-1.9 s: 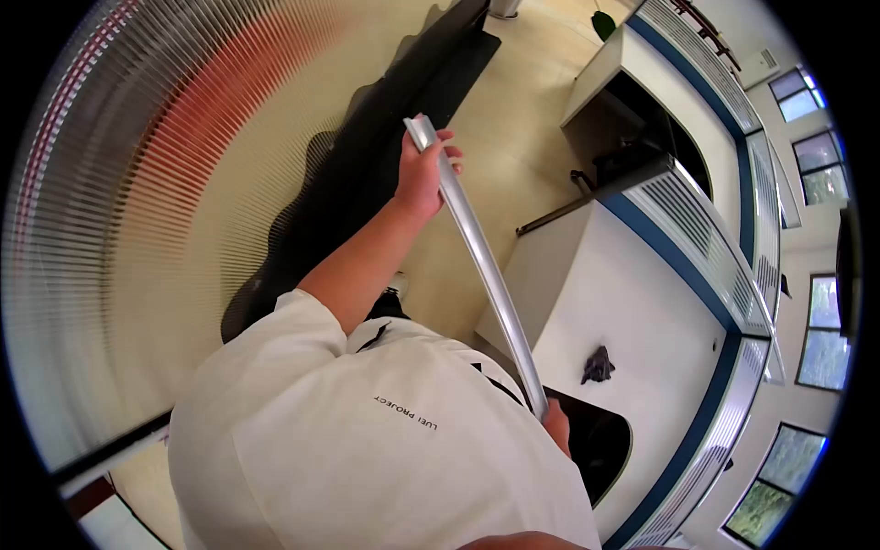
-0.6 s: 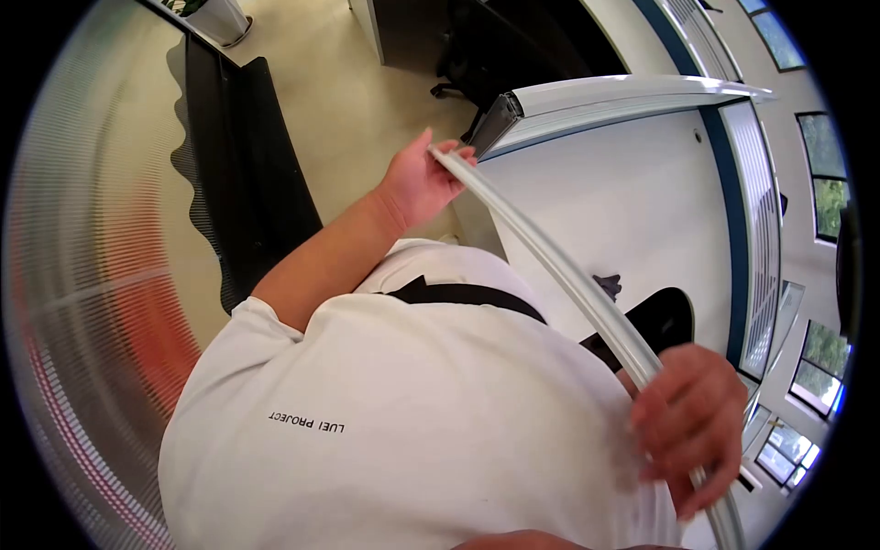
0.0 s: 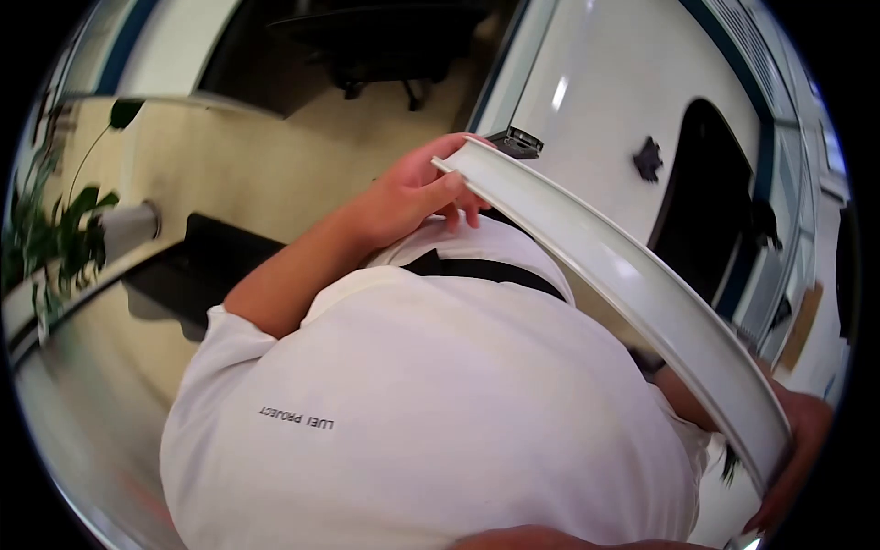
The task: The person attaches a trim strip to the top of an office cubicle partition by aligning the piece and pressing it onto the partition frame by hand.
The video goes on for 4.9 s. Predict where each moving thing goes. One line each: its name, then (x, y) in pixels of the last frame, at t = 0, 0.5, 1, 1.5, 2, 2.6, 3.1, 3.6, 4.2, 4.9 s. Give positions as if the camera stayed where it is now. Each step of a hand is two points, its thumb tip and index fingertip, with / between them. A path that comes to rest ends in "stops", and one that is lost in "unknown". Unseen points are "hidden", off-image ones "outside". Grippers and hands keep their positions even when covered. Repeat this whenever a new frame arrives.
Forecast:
long silver-white trim strip: (646, 291) (634, 366) (619, 335) (620, 271) (564, 387) (543, 395) (553, 392) (579, 399) (646, 337) (620, 337)
left hand: (475, 179)/(492, 160) (490, 216)/(505, 206) (503, 167)/(584, 135) (505, 150)/(562, 173) (526, 173)/(573, 192) (494, 175)/(547, 189) (489, 179)/(534, 198) (503, 178)/(551, 197) (498, 180)/(546, 204) (500, 179)/(549, 193)

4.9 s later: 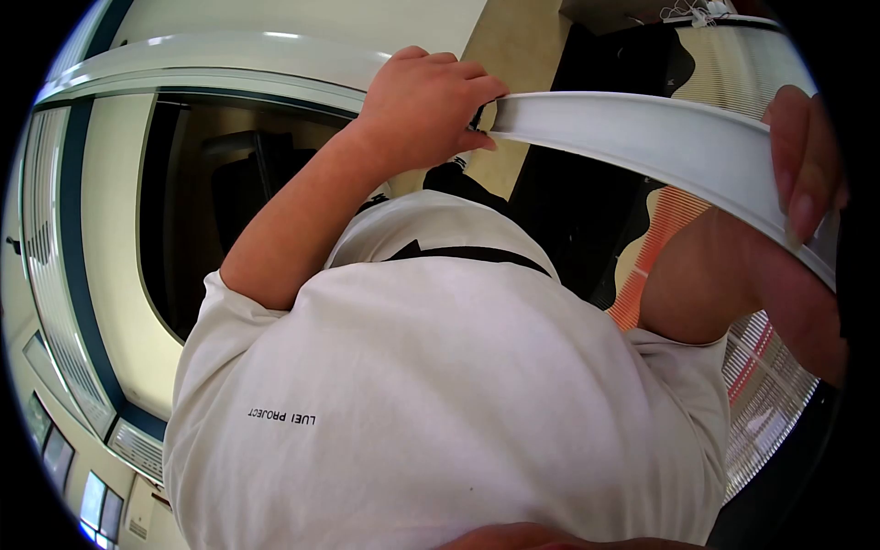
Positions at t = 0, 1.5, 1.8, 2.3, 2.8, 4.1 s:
long silver-white trim strip: (677, 143) (669, 177) (668, 181) (664, 182) (669, 178) (670, 144)
left hand: (478, 139)/(491, 94) (461, 135)/(468, 85) (462, 133)/(469, 83) (462, 133)/(469, 85) (478, 147)/(489, 95) (473, 143)/(482, 89)

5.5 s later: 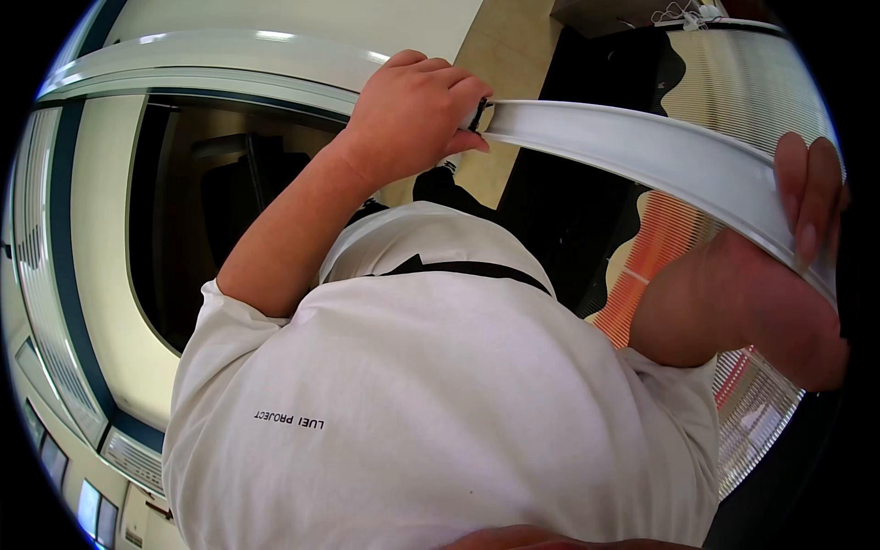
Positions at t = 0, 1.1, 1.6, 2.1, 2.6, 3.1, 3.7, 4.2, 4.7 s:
long silver-white trim strip: (674, 157) (671, 130) (670, 120) (655, 93) (651, 95) (662, 122) (667, 147) (670, 168) (644, 126)
left hand: (475, 144)/(479, 96) (476, 143)/(483, 105) (477, 142)/(483, 104) (475, 134)/(483, 84) (461, 129)/(480, 92) (467, 130)/(487, 92) (471, 132)/(492, 95) (470, 133)/(493, 90) (457, 119)/(475, 75)

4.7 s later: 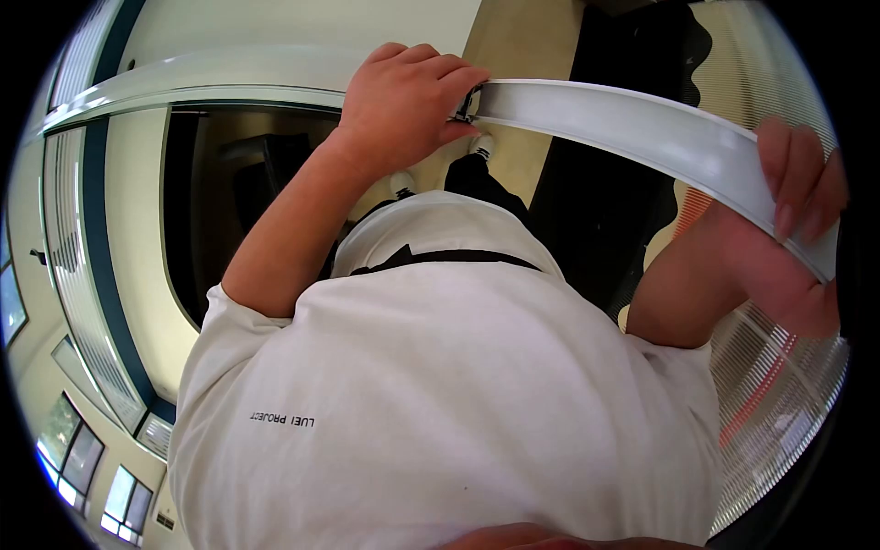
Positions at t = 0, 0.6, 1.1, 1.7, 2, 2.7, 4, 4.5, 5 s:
long silver-white trim strip: (668, 137) (703, 114) (694, 86) (665, 47) (670, 50) (690, 111) (743, 218) (726, 227) (737, 119)
left hand: (466, 123)/(480, 74) (483, 143)/(497, 93) (485, 148)/(495, 99) (483, 144)/(494, 98) (485, 143)/(495, 97) (485, 146)/(495, 101) (284, 151)/(293, 169) (409, 160)/(417, 169) (521, 145)/(519, 169)

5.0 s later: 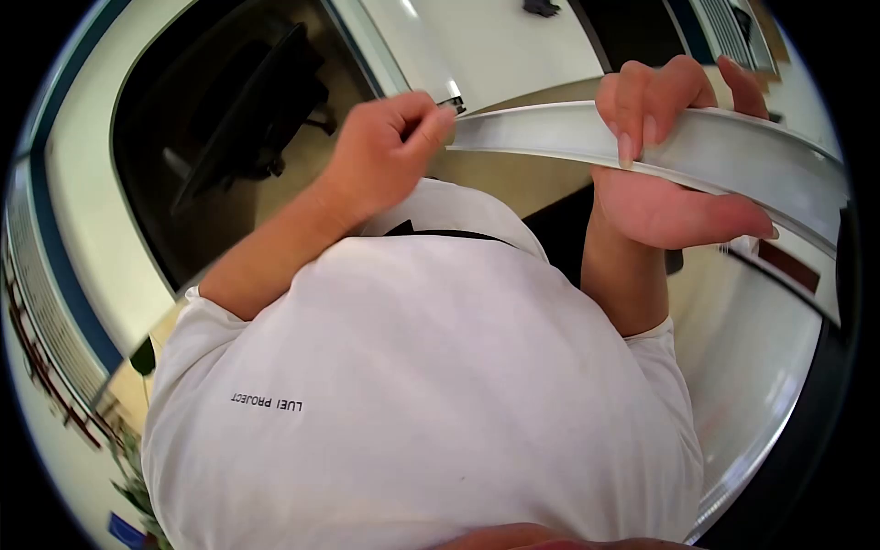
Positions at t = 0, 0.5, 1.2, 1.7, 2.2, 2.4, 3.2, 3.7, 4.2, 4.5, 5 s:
long silver-white trim strip: (646, 137) (657, 88) (639, 69) (661, 58) outside (569, 1) (564, 14) (568, 55) (580, 76) (596, 87) (636, 71)
left hand: (445, 118)/(428, 140) (419, 159)/(405, 182) (423, 136)/(425, 126) (470, 155)/(457, 145) (492, 136)/(479, 137) (492, 134)/(479, 137) (481, 138)/(474, 139) (469, 153)/(440, 164) (460, 166)/(422, 160) (460, 147)/(423, 143) (488, 119)/(451, 123)
right hand: (773, 279)/(736, 52) (785, 189)/outside (785, 169)/outside (788, 88)/outside (784, 120)/outside (790, 149)/outside (728, 87)/(578, 10) (734, 163)/(560, 23) (733, 182)/outside (725, 193)/(613, 11) (787, 122)/outside

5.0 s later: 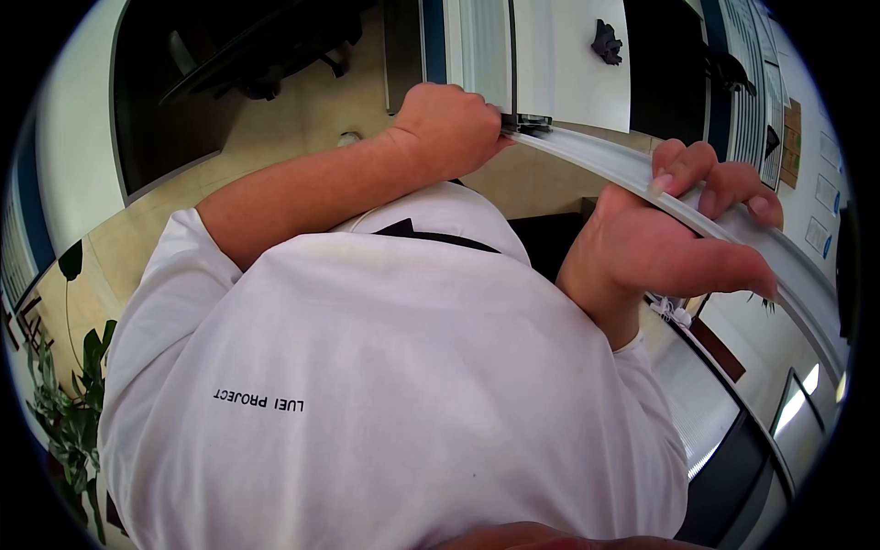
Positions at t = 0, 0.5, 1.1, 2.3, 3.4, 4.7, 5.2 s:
long silver-white trim strip: (674, 197) (701, 207) (680, 187) (682, 103) (716, 280) (746, 195) (727, 183)
left hand: (504, 145)/(466, 134) (529, 148)/(498, 134) (505, 140)/(471, 130) (471, 161)/(429, 147) (640, 215)/(629, 211) (690, 168)/(691, 157) (641, 193)/(634, 186)
right hand: (767, 340)/(772, 192) (769, 332)/(771, 213) (742, 246)/(743, 193) (704, 188)/(731, 187) (702, 263)/(697, 260) (772, 217)/(772, 207) (777, 234)/(778, 220)

